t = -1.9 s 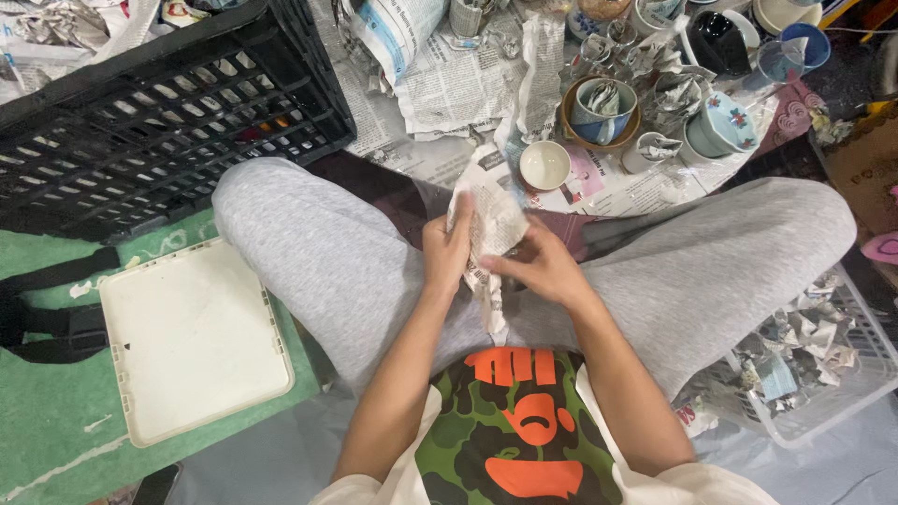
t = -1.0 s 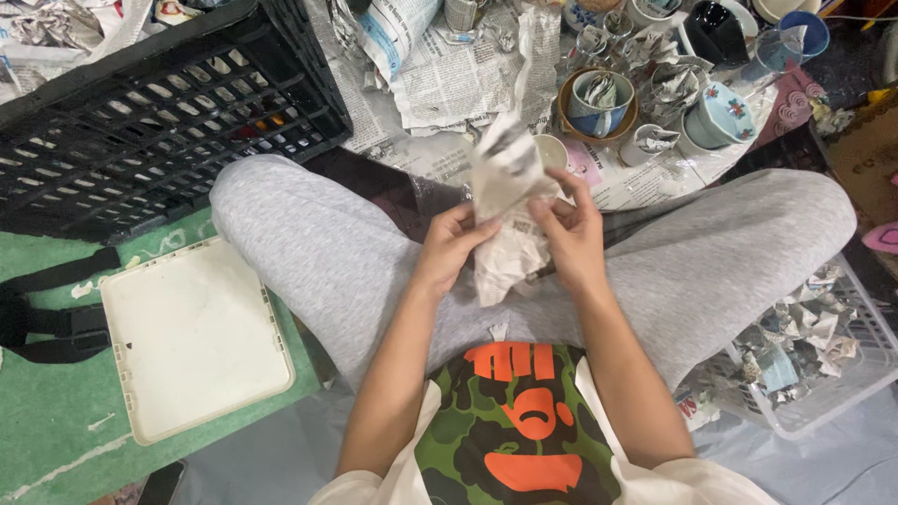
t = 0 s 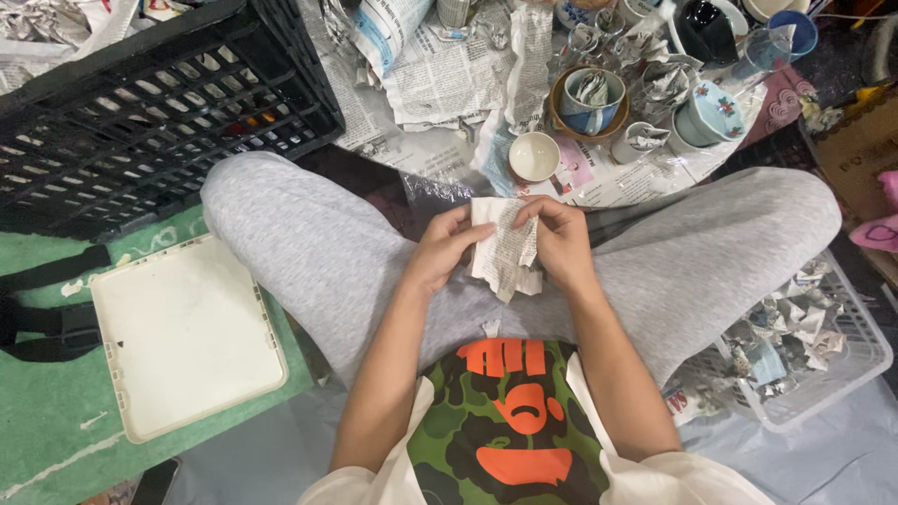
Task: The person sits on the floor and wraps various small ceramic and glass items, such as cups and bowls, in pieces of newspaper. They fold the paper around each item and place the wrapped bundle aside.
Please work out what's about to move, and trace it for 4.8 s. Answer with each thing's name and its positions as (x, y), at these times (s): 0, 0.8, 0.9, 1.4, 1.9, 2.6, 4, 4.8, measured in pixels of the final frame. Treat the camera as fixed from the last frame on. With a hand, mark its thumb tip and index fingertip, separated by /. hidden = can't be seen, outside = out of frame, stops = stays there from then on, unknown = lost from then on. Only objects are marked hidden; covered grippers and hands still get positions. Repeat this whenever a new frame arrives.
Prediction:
crumpled white newspaper piece: (505, 245) (492, 237) (494, 231) (506, 223) (474, 219) (497, 220) (531, 113) (545, 91)
red cup with cream interior: (533, 159) (533, 159) (533, 159) (533, 159) (533, 159) (533, 159) (535, 115) (554, 116)
left hand: (489, 229)/(495, 214) (474, 221)/(480, 204) (470, 226)/(480, 213) (479, 211)/(489, 198) (468, 220)/(469, 202) (489, 235)/(495, 199) (521, 174)/(533, 145) (528, 164)/(540, 134)
right hand: (523, 222)/(518, 225) (506, 229)/(506, 203) (508, 231)/(517, 194) (537, 216)/(526, 210) (504, 226)/(509, 187) (514, 219)/(519, 208) (544, 156)/(545, 149) (560, 189)/(552, 164)

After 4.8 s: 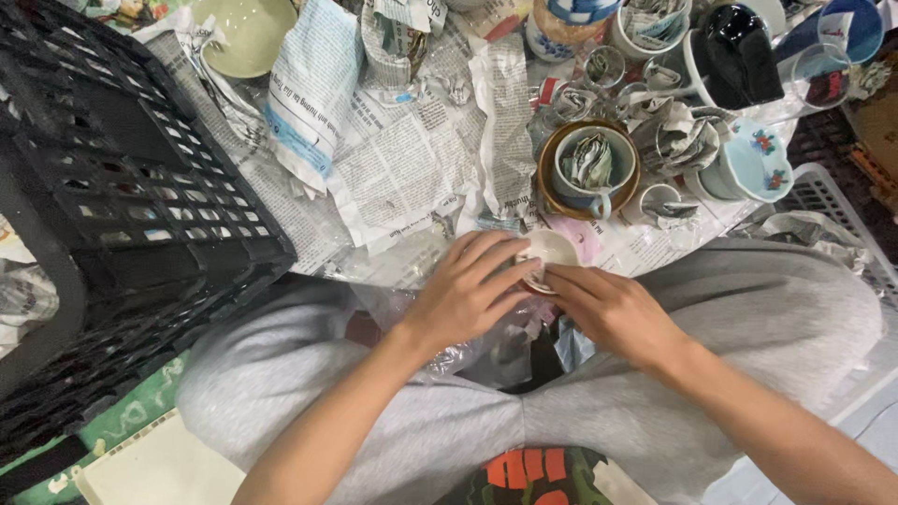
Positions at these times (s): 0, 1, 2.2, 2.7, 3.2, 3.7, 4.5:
crumpled white newspaper piece: (535, 267) hidden (779, 1) stops
red cup with cream interior: (549, 261) (749, 44) (758, 27) stops
newspaper piece with colour photo and red headline: (397, 45) (397, 45) (397, 45) (397, 45) (410, 66) (464, 198) (446, 344)
left hand: (522, 297)/(532, 262) (470, 285)/(475, 271) (460, 287)/(460, 247) (471, 312)/(460, 284) (467, 307)/(460, 280) (450, 303)/(419, 251) (477, 410)/(446, 332)
right hand: (566, 307)/(552, 282) (746, 88)/(769, 57) (472, 226)/(472, 199) (391, 137)/(379, 125) (390, 143)/(389, 113) (470, 306)/(456, 272) (489, 456)/(456, 439)

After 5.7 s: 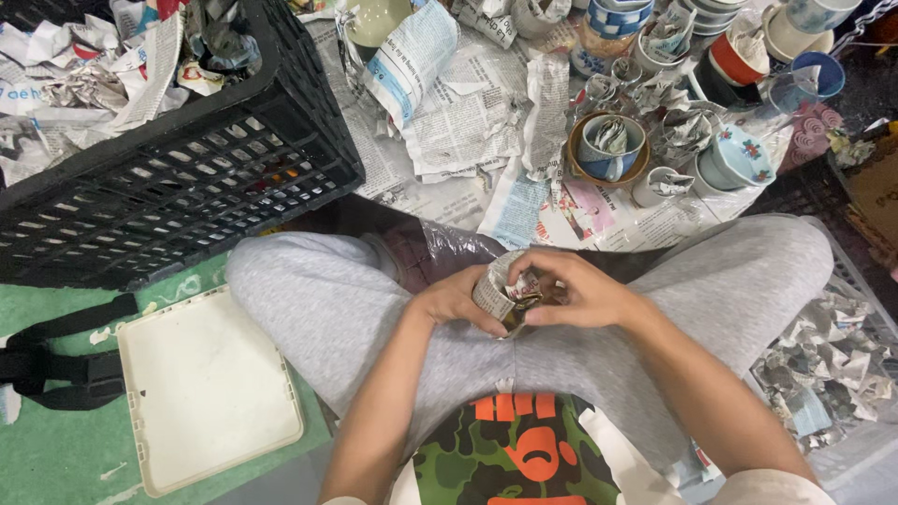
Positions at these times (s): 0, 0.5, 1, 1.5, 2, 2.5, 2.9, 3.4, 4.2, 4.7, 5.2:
newspaper piece with colour photo and red headline: (505, 292) (506, 286) (508, 285) (505, 274) (513, 274) (502, 266) (504, 268) (500, 272) (493, 252) (501, 241) (502, 236)
left hand: (496, 335)/(519, 290) (497, 330)/(519, 277) (507, 329)/(520, 272) (507, 317)/(516, 256) (521, 315)/(516, 252) (515, 305)/(506, 247) (512, 308)/(509, 249) (503, 317)/(512, 255) (479, 274)/(495, 242) (480, 259)/(492, 240) (482, 249)/(494, 237)
right hand: (527, 322)/(516, 283) (542, 265)/(541, 271) (525, 292)/(532, 280) (540, 267)/(544, 265) (523, 291)/(536, 284) (530, 278)/(532, 269) (520, 300)/(532, 279) (519, 309)/(509, 255) (508, 284)/(534, 188) (522, 256)/(541, 186) (527, 259)/(544, 186)

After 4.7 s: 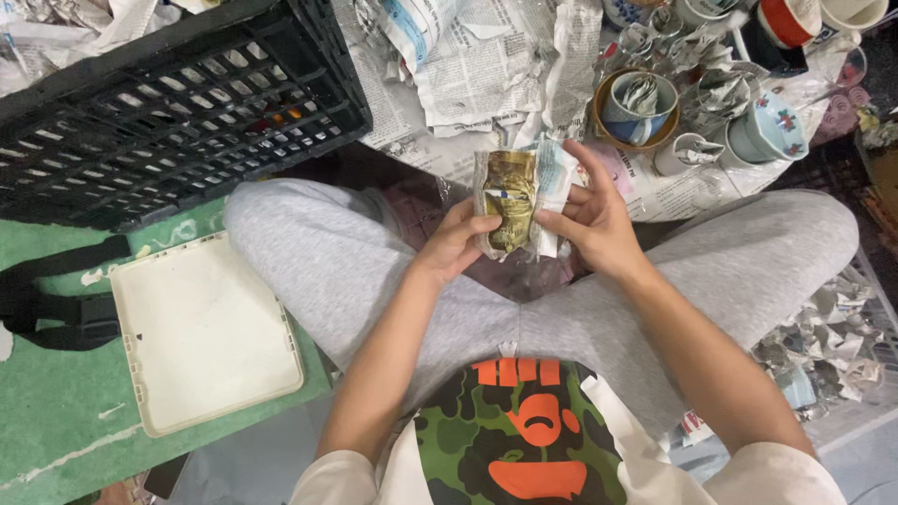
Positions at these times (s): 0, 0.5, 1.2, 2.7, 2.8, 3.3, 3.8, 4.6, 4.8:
newspaper piece with colour photo and red headline: (519, 201) (521, 196) (548, 192) (500, 198) (501, 182) (516, 209) (512, 220) (517, 228) (501, 223)
small white cup with blue stripe: hidden hidden (495, 200) (520, 210) (523, 211) (557, 204) (549, 200) (536, 193) (532, 191)
left hand: (495, 219)/(508, 201) (498, 209)/(510, 198) (475, 187)/(498, 186) (516, 226)/(514, 190) (511, 218)/(504, 183) (501, 204)/(501, 171) (511, 224)/(505, 171) (504, 200)/(502, 182) (495, 193)/(493, 186)
right hand: (541, 218)/(568, 143) (546, 221)/(571, 144) (588, 210)/(618, 133) (530, 234)/(529, 218) (532, 225)/(531, 212) (548, 215)/(546, 198) (557, 232)/(543, 202) (547, 235)/(542, 204) (549, 230)/(541, 204)

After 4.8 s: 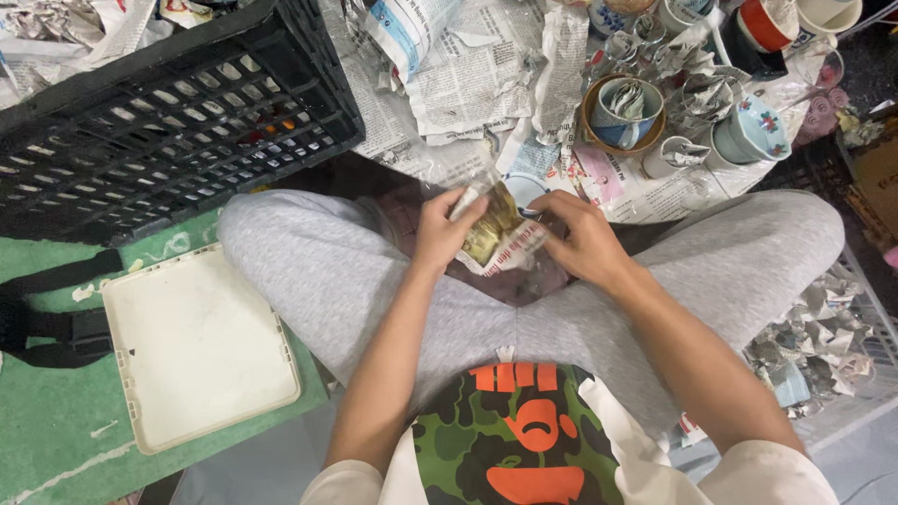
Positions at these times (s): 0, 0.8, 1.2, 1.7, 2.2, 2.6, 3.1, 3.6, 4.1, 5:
newspaper piece with colour photo and red headline: (494, 229) (499, 237) (512, 261) (524, 242) (523, 234) (506, 226) (526, 215) (514, 253) (494, 231) (506, 223)
small white cup with blue stripe: (523, 196) (552, 154) stops
left hand: (486, 200)/(484, 192) (489, 205)/(488, 194) (511, 230)/(518, 200) (498, 229)/(504, 215) (497, 225)/(503, 215) (493, 227)/(485, 180) (493, 217)/(491, 201) (509, 250)/(522, 228) (477, 228)/(506, 204) (484, 224)/(483, 201)
right hand: (541, 234)/(532, 209) (539, 200)/(544, 165) (524, 262)/(520, 210) (538, 232)/(529, 198) (537, 238)/(529, 234) (532, 238)/(514, 231) (542, 216)/(546, 169) (528, 242)/(507, 220) (514, 247)/(501, 233) (509, 263)/(517, 182)

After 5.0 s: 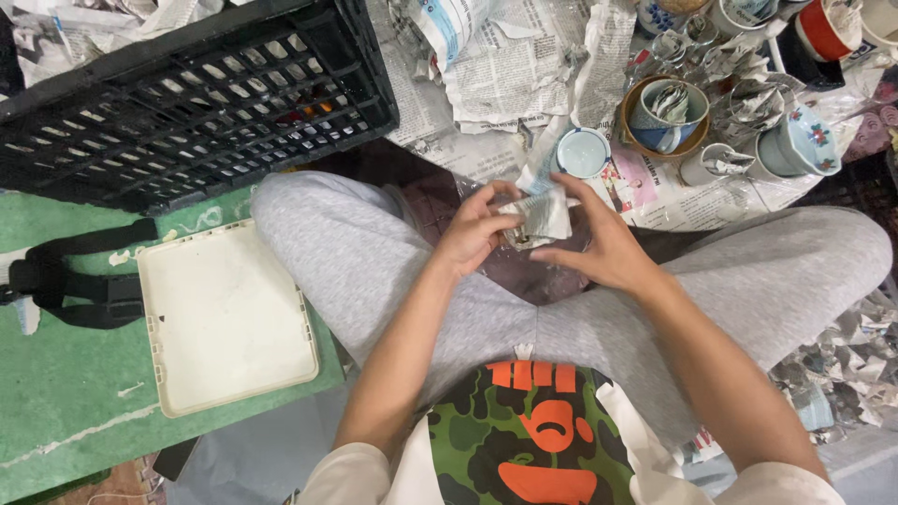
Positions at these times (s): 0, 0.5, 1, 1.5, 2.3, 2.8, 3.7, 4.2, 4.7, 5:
newspaper piece with colour photo and red headline: (539, 219) (550, 191) (549, 215) (538, 220) (560, 210) (553, 216) (585, 156) stops
left hand: (515, 218)/(516, 196) (525, 212)/(533, 198) (531, 225)/(537, 201) (512, 217)/(524, 208) (533, 216)/(550, 213) (542, 233)/(553, 218) (538, 220)/(536, 206) (539, 221)/(538, 207) stops
right hand: (539, 260)/(554, 178) (559, 211)/(557, 199) (562, 220)/(558, 205) (572, 233)/(552, 213) (578, 212)/(582, 197) (565, 235)/(561, 208) (585, 157)/(591, 150) (577, 181)/(590, 151) (590, 182)/(598, 166) (587, 183)/(596, 167)

